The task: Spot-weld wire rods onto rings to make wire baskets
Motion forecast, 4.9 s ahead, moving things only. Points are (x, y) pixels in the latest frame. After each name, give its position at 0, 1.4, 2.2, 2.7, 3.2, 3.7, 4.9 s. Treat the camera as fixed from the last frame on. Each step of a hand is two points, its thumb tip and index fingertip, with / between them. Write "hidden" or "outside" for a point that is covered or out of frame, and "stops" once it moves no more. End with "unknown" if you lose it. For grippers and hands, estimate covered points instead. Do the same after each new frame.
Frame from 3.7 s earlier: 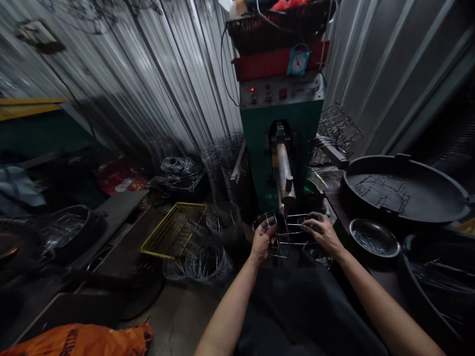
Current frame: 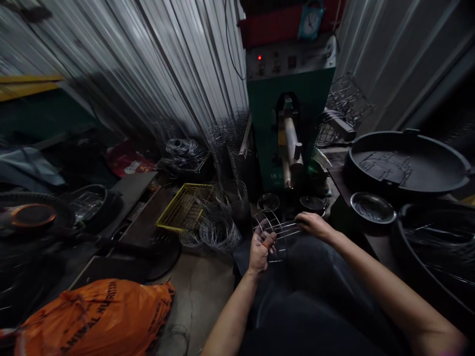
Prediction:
wire basket: (278, 232) (288, 197) (291, 197) (291, 198) (291, 195) (289, 194) (285, 221)
left hand: (275, 233)/(266, 219) (290, 194)/(279, 189) (290, 191)/(280, 186) (288, 195)/(285, 193) (286, 192)/(282, 195) (284, 187)/(280, 192) (259, 217)/(262, 222)
right hand: (298, 223)/(296, 221) (302, 186)/(308, 188) (301, 183)/(306, 186) (305, 193)/(308, 194) (303, 190)/(307, 192) (300, 184)/(304, 187) (317, 209)/(315, 202)

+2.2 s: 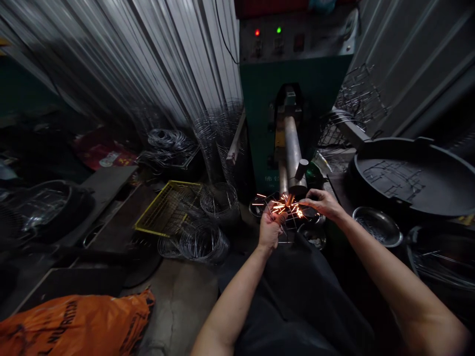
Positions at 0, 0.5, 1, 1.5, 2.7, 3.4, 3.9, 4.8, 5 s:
wire basket: (286, 217) (287, 217) (287, 214) (285, 212) (279, 249) (282, 324) (291, 328) (293, 274) (293, 268)
left hand: (287, 212)/(274, 201) (284, 216)/(280, 211) (282, 212)/(276, 214) (279, 206)/(274, 209) (247, 241)/(251, 244) (280, 279)/(280, 254) (273, 268)/(274, 250) (276, 217)/(283, 211) (275, 213)/(284, 207)
right hand: (300, 200)/(306, 202) (304, 211)/(307, 212) (302, 209)/(306, 210) (299, 201)/(304, 203) (320, 240)/(316, 228) (302, 268)/(293, 240) (312, 260)/(302, 245) (303, 219)/(296, 215) (302, 213)/(296, 210)

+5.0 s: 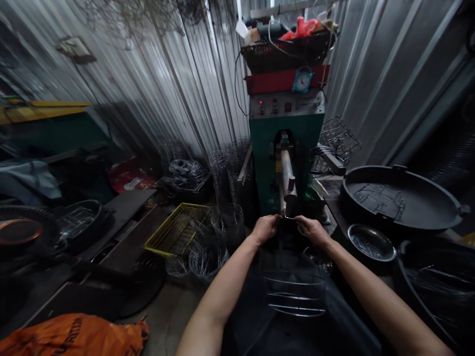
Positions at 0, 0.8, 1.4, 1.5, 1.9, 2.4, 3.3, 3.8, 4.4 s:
left hand: (276, 224)/(282, 219) (274, 225)/(282, 219) (276, 225)/(282, 221) (276, 226)/(281, 221) (276, 223)/(282, 219) (277, 220)/(279, 216) (271, 219)/(274, 224) (276, 228)/(279, 231) (255, 285)/(270, 279)
right hand: (297, 223)/(293, 222) (297, 222)/(293, 221) (296, 221)/(293, 222) (296, 221)/(293, 222) (297, 220)/(295, 222) (303, 222)/(304, 229) (302, 222)/(303, 228) (309, 236)/(306, 237) (320, 238)/(316, 241)

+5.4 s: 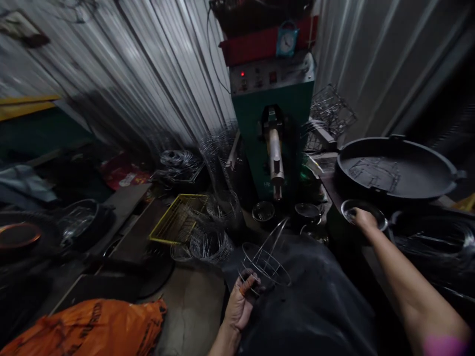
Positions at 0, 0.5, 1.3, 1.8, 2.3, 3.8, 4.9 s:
wire basket: (267, 262) (278, 264) (267, 249) (267, 247) (267, 240) (265, 220) (261, 219)
short wire rod: hidden hidden hidden hidden (291, 222) (282, 202) hidden
left hand: (254, 280)/(250, 273) (268, 290)/(265, 280) (259, 254)/(256, 251) (245, 256)/(244, 255) (263, 252)/(258, 247) (265, 226)/(262, 224) (261, 219)/(257, 218)
right hand: (352, 218)/(349, 215) (360, 218)/(361, 222) (323, 256)/(325, 256) (321, 264)/(323, 264) (292, 222)/(292, 228) (284, 201)/(284, 207) (280, 229)/(277, 230)

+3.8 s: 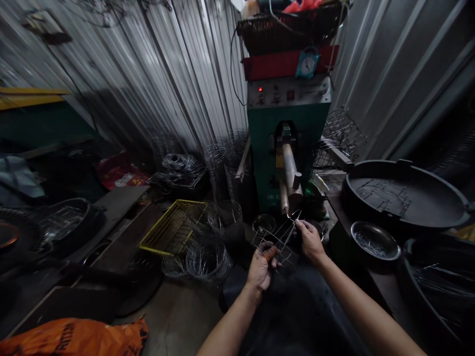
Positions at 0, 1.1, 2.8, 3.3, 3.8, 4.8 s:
wire basket: (276, 240) (272, 240) (266, 270) (266, 269) (267, 267) (272, 279)
left hand: (277, 247)/(272, 245) (273, 240)/(267, 237) (255, 277)/(252, 274) (261, 282)/(254, 266) (270, 284)/(263, 276) (272, 298)/(266, 287)
right hand: (296, 221)/(295, 226) (292, 252)/(288, 252) (369, 250)/(368, 247) (374, 248)/(374, 246) (379, 238)/(377, 239) (292, 256)/(293, 263)

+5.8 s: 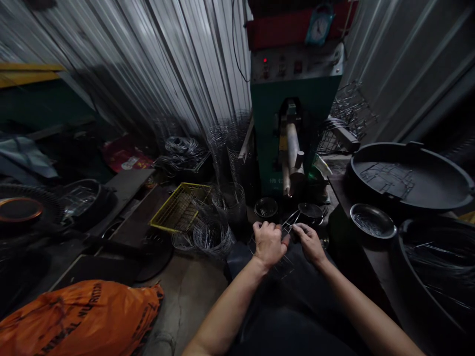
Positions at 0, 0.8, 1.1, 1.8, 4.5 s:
wire basket: (281, 240) (281, 218) (279, 215) (273, 222) (198, 230)
short wire rod: (290, 225) (295, 202) (296, 199) hidden hidden
left hand: (292, 236)/(287, 230) (293, 211)/(286, 208) (294, 206)/(285, 204) (289, 202)/(281, 201) (188, 234)/(192, 228)
right hand: (294, 226)/(292, 232) (297, 203)/(295, 208) (296, 199)/(295, 204) (287, 229)/(282, 230) (276, 264)/(275, 253)

